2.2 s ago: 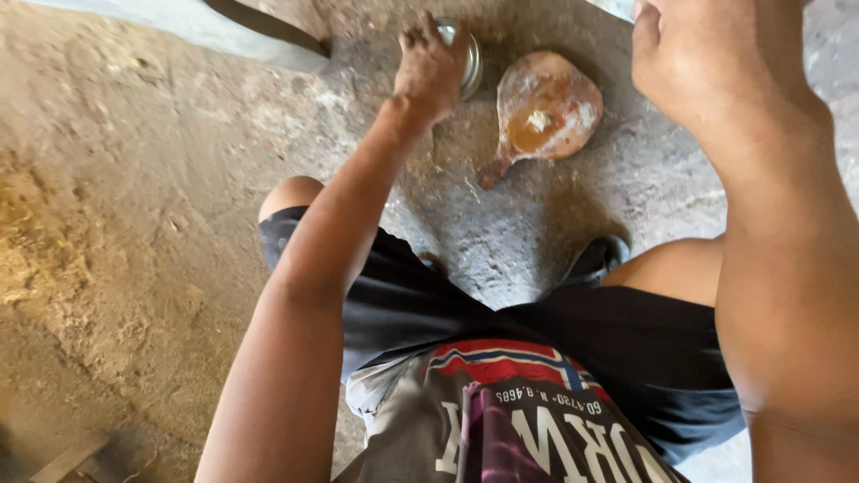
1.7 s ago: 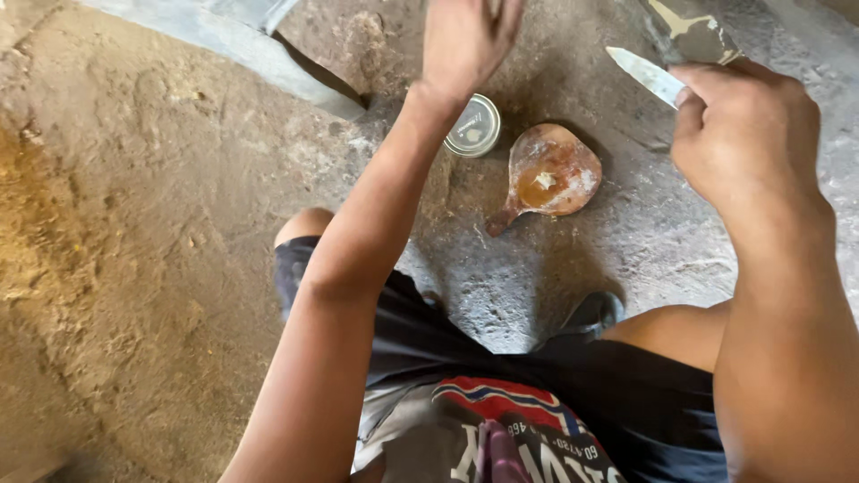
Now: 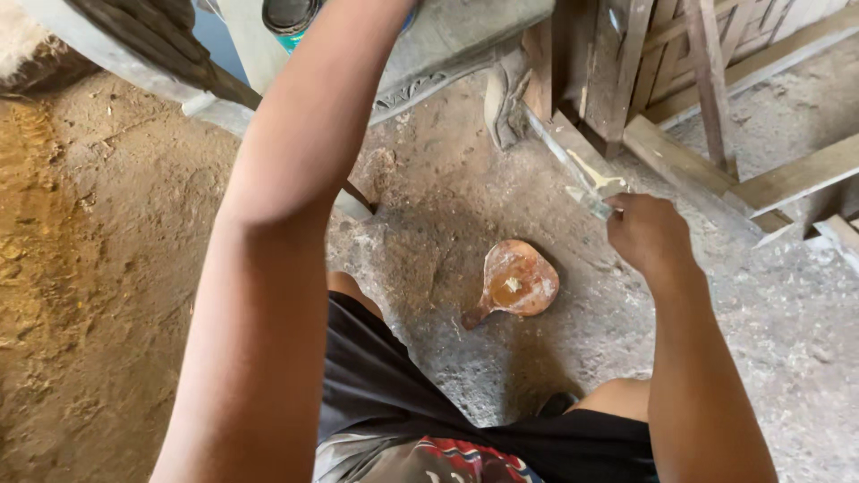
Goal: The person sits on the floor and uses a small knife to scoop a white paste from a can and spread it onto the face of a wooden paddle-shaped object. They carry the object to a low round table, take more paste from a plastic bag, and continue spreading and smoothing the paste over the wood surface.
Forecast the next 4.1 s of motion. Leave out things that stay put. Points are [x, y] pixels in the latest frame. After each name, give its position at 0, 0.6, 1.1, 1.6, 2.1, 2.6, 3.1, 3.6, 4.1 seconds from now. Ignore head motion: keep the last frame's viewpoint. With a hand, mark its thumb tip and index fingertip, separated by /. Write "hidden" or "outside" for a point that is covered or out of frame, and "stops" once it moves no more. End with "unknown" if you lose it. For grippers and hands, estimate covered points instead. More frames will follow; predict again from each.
small knife: [595, 204] [582, 214] [588, 235] [572, 245] [524, 245] [504, 238] [498, 245] [487, 247] [518, 257]
tin can of red paste: hidden hidden [475, 225] [464, 262] stops
plain silver can lid: hidden hidden [475, 222] [465, 261] [467, 260] [467, 260] [465, 259] stops
right hand: [617, 216]/[608, 204] [605, 227]/[594, 214] [607, 244]/[599, 233] [590, 258]/[588, 249] [525, 224]/[530, 223] [500, 218]/[515, 207] [503, 215]/[519, 217] [500, 221]/[501, 225] [486, 230]/[487, 231]

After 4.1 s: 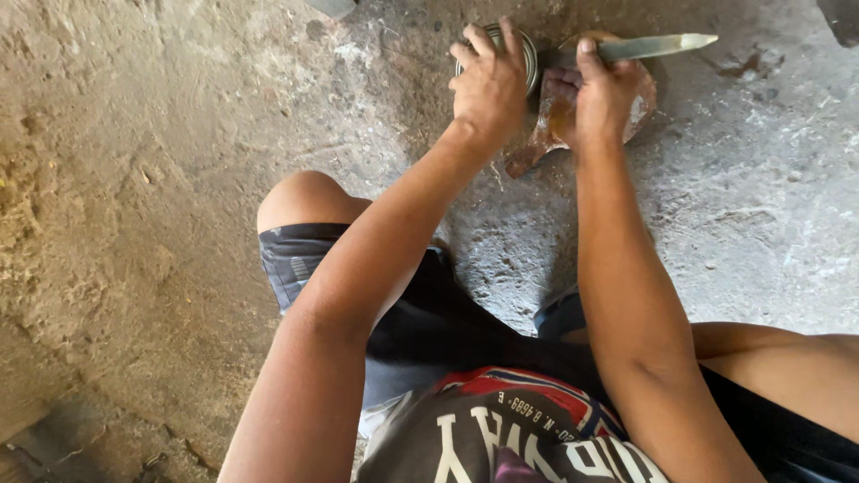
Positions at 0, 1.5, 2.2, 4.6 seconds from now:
small knife: [638, 48] [535, 59] [587, 63] [583, 80]
tin can of red paste: [510, 63] [491, 77] stops
left hand: [506, 88]/[502, 6] outside outside unknown
right hand: outside [562, 58]/[556, 47] [621, 62]/[607, 62] [627, 94]/[611, 82]

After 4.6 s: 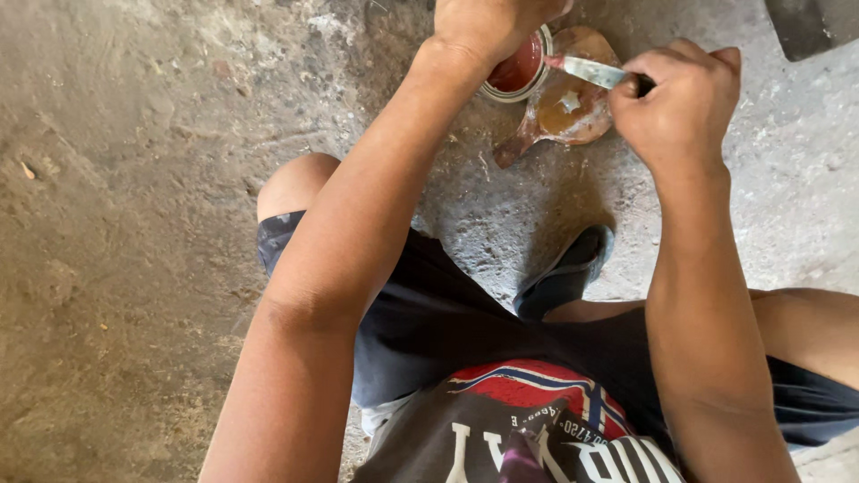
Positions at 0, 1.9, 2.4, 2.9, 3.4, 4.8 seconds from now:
small knife: [601, 75] [606, 133] [642, 99] [567, 97] outside outside
tin can of red paste: [514, 64] [514, 64] [514, 64] [514, 64] [523, 59] [525, 50]
right hand: [642, 91]/[629, 79] [607, 132]/[606, 109] [639, 111]/[635, 84] [583, 117]/[567, 98] outside outside

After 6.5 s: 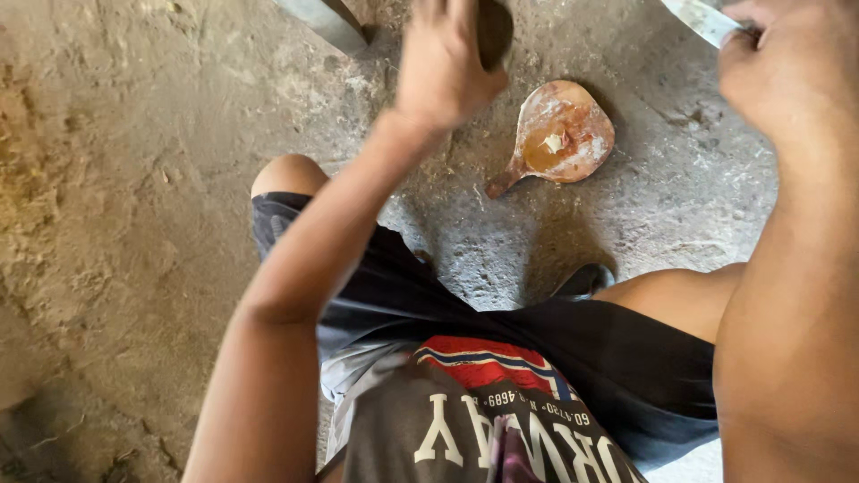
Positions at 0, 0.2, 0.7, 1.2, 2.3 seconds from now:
small knife: [711, 23] [694, 40] [672, 46] [668, 53] hidden
small dark can: [487, 34] [491, 100] [487, 105] [489, 105] [497, 114]
small dark can lid: [490, 28] [491, 98] [487, 102] [489, 101] [471, 37]
left hand: [504, 74]/outside [496, 119]/[489, 45] [478, 110]/[476, 82] [482, 116]/[488, 93] [469, 62]/[454, 27]
right hand: [743, 43]/[723, 21] [722, 61]/[708, 45] [699, 60]/[689, 48] [694, 63]/[684, 48] [529, 103]/[530, 83]

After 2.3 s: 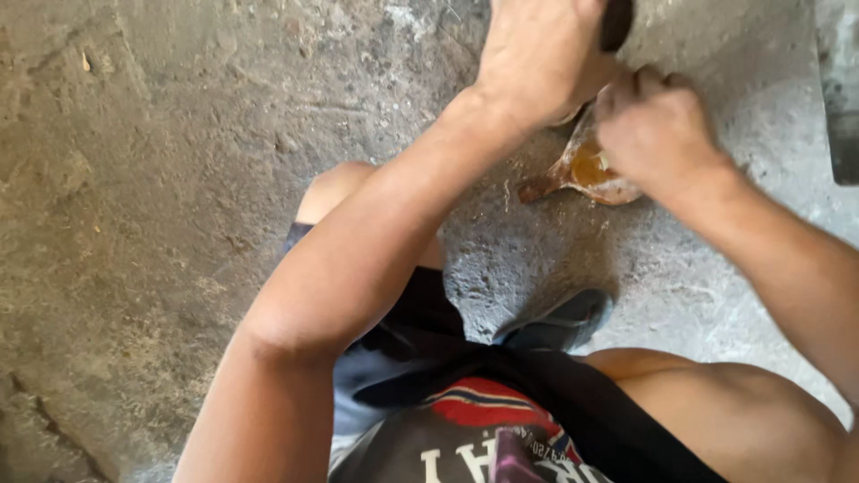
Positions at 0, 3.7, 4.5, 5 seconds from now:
small knife: hidden [687, 166] [687, 126] [667, 133]
small dark can lid: [615, 23] [577, 100] [550, 89] hidden
left hand: [596, 54]/[599, 2] [562, 108]/[561, 94] [537, 109]/[548, 90] [675, 36]/outside
right hand: [619, 119]/[626, 95] [701, 175]/[687, 170] [706, 134]/[689, 127] [701, 145]/[681, 131]

